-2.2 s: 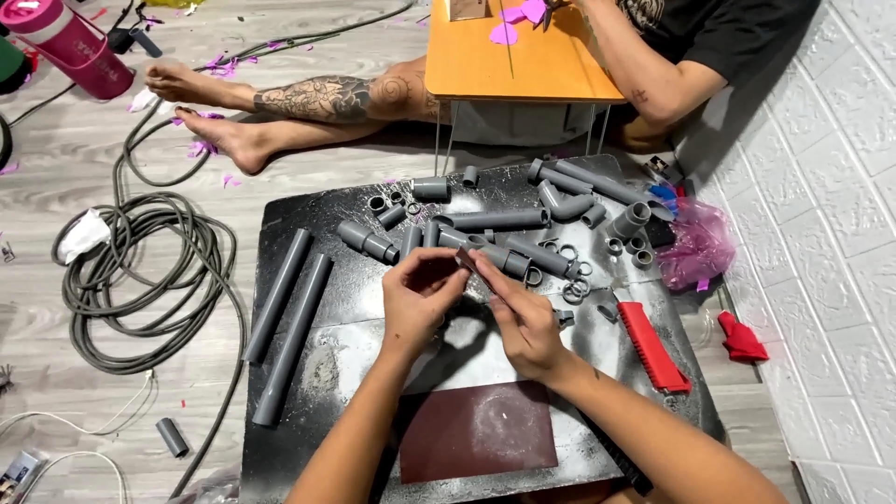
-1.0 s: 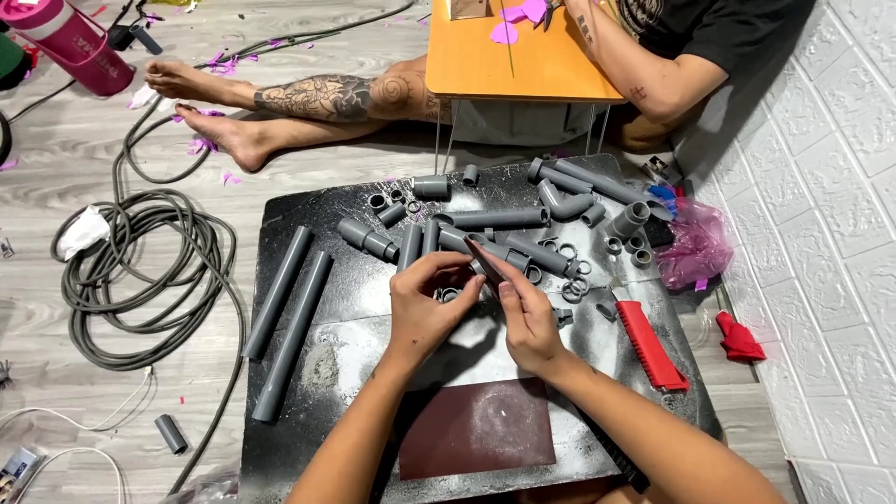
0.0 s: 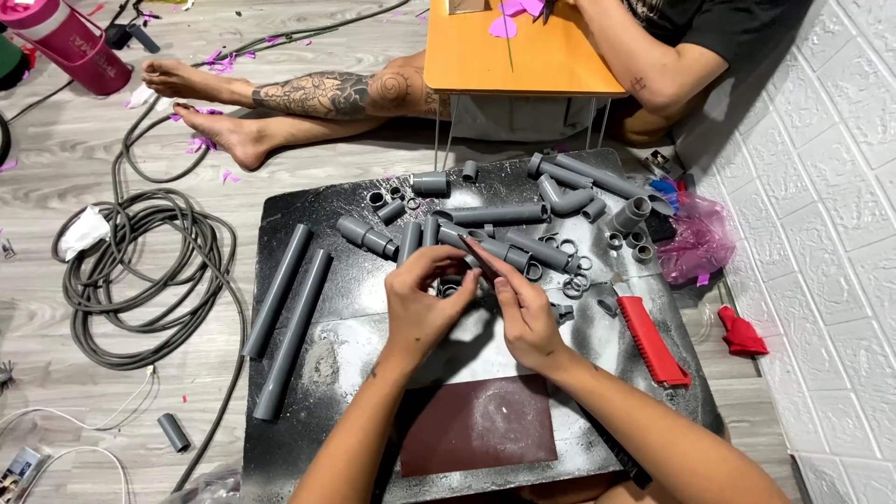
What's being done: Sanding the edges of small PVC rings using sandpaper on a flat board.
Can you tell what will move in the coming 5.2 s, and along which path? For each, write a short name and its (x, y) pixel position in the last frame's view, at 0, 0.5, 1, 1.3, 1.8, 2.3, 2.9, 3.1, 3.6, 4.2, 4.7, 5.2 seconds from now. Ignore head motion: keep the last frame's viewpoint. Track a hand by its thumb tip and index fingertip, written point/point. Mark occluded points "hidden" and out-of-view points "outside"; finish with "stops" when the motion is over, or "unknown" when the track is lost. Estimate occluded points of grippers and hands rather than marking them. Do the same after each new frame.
small gray PVC ring: (470, 262) (480, 267) (472, 259) (468, 255) (472, 257) (479, 265) (491, 264) (497, 261) (482, 259) (493, 263) (509, 258) (525, 300)
small maroon sandpaper piece: (480, 258) (486, 253) (476, 251) (474, 258) (480, 258) (474, 255) (483, 254) (480, 250) (466, 251) (470, 259) (468, 252) (456, 293)
left hand: (475, 269)/(462, 255) (486, 276)/(473, 258) (477, 269)/(466, 249) (471, 267)/(461, 249) (474, 267)/(462, 251) (483, 272)/(473, 259) (496, 275)/(490, 244) (484, 271)/(466, 237) (477, 271)/(472, 250) (483, 274)/(478, 262) (469, 262)/(460, 243) (456, 313)/(448, 278)
right hand: (499, 280)/(472, 247) (503, 270)/(477, 240) (488, 284)/(473, 241) (484, 291)/(470, 244) (495, 285)/(478, 242) (495, 280)/(472, 240) (502, 268)/(488, 248) (504, 263)/(495, 243) (483, 269)/(480, 246) (492, 262)/(490, 253) (513, 250)/(512, 246) (535, 291)/(537, 288)

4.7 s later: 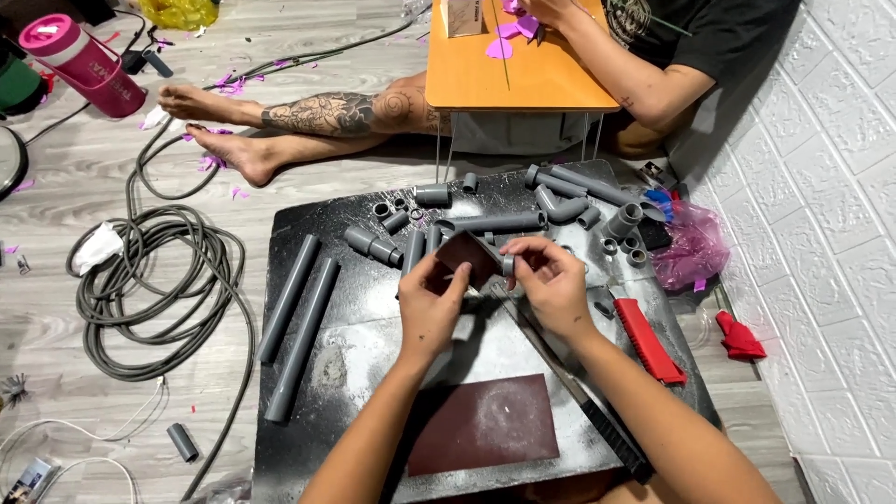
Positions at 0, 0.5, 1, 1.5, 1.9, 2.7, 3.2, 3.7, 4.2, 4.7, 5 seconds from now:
small gray PVC ring: (508, 265) (524, 305) (557, 437) (533, 427) (504, 421) (512, 419) (517, 415) (549, 425) (506, 418) (514, 420) (513, 416)
small maroon sandpaper piece: (468, 259) (457, 301) (483, 344) (484, 328) stops
left hand: (469, 268)/(461, 250) (458, 318)/(450, 284) (491, 405)/(490, 367) (496, 461)/(461, 415) (501, 454)/(468, 408) (502, 455)/(469, 406) (502, 453)/(471, 404) (495, 456)/(468, 412) (497, 449)/(466, 401) (498, 447)/(461, 394) (500, 447)/(463, 393)
right hand: (512, 257)/(511, 253) (534, 296)/(536, 293) (570, 425)/(584, 432) (555, 451)/(531, 429) (509, 424)/(499, 423) (511, 425)/(504, 397) (512, 415)/(505, 391) (551, 444)/(554, 418) (533, 429)/(538, 425) (516, 427)/(506, 408) (517, 424)/(506, 399)

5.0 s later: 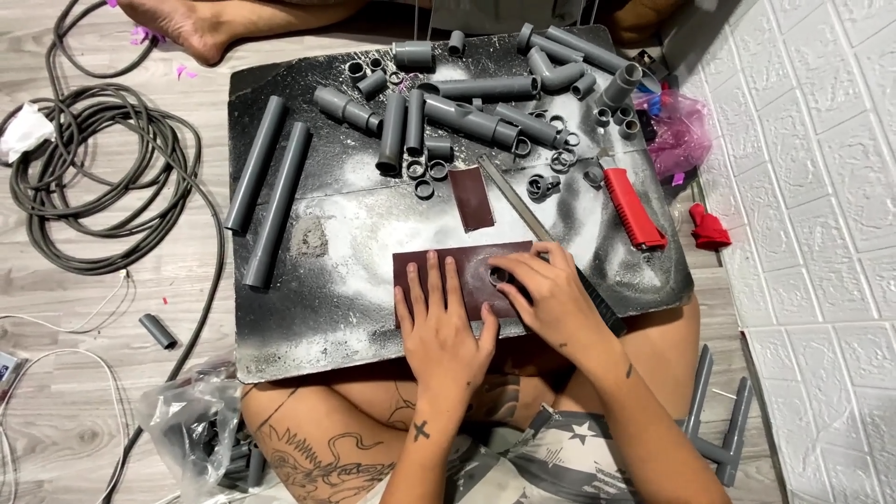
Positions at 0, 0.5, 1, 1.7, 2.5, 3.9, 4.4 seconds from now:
right hand: (501, 286)/(491, 262) (501, 287)/(489, 277) (497, 278)/(489, 273) (501, 285)/(495, 258) (496, 293)/(488, 263) (502, 286)/(492, 273) (501, 290)/(491, 281)

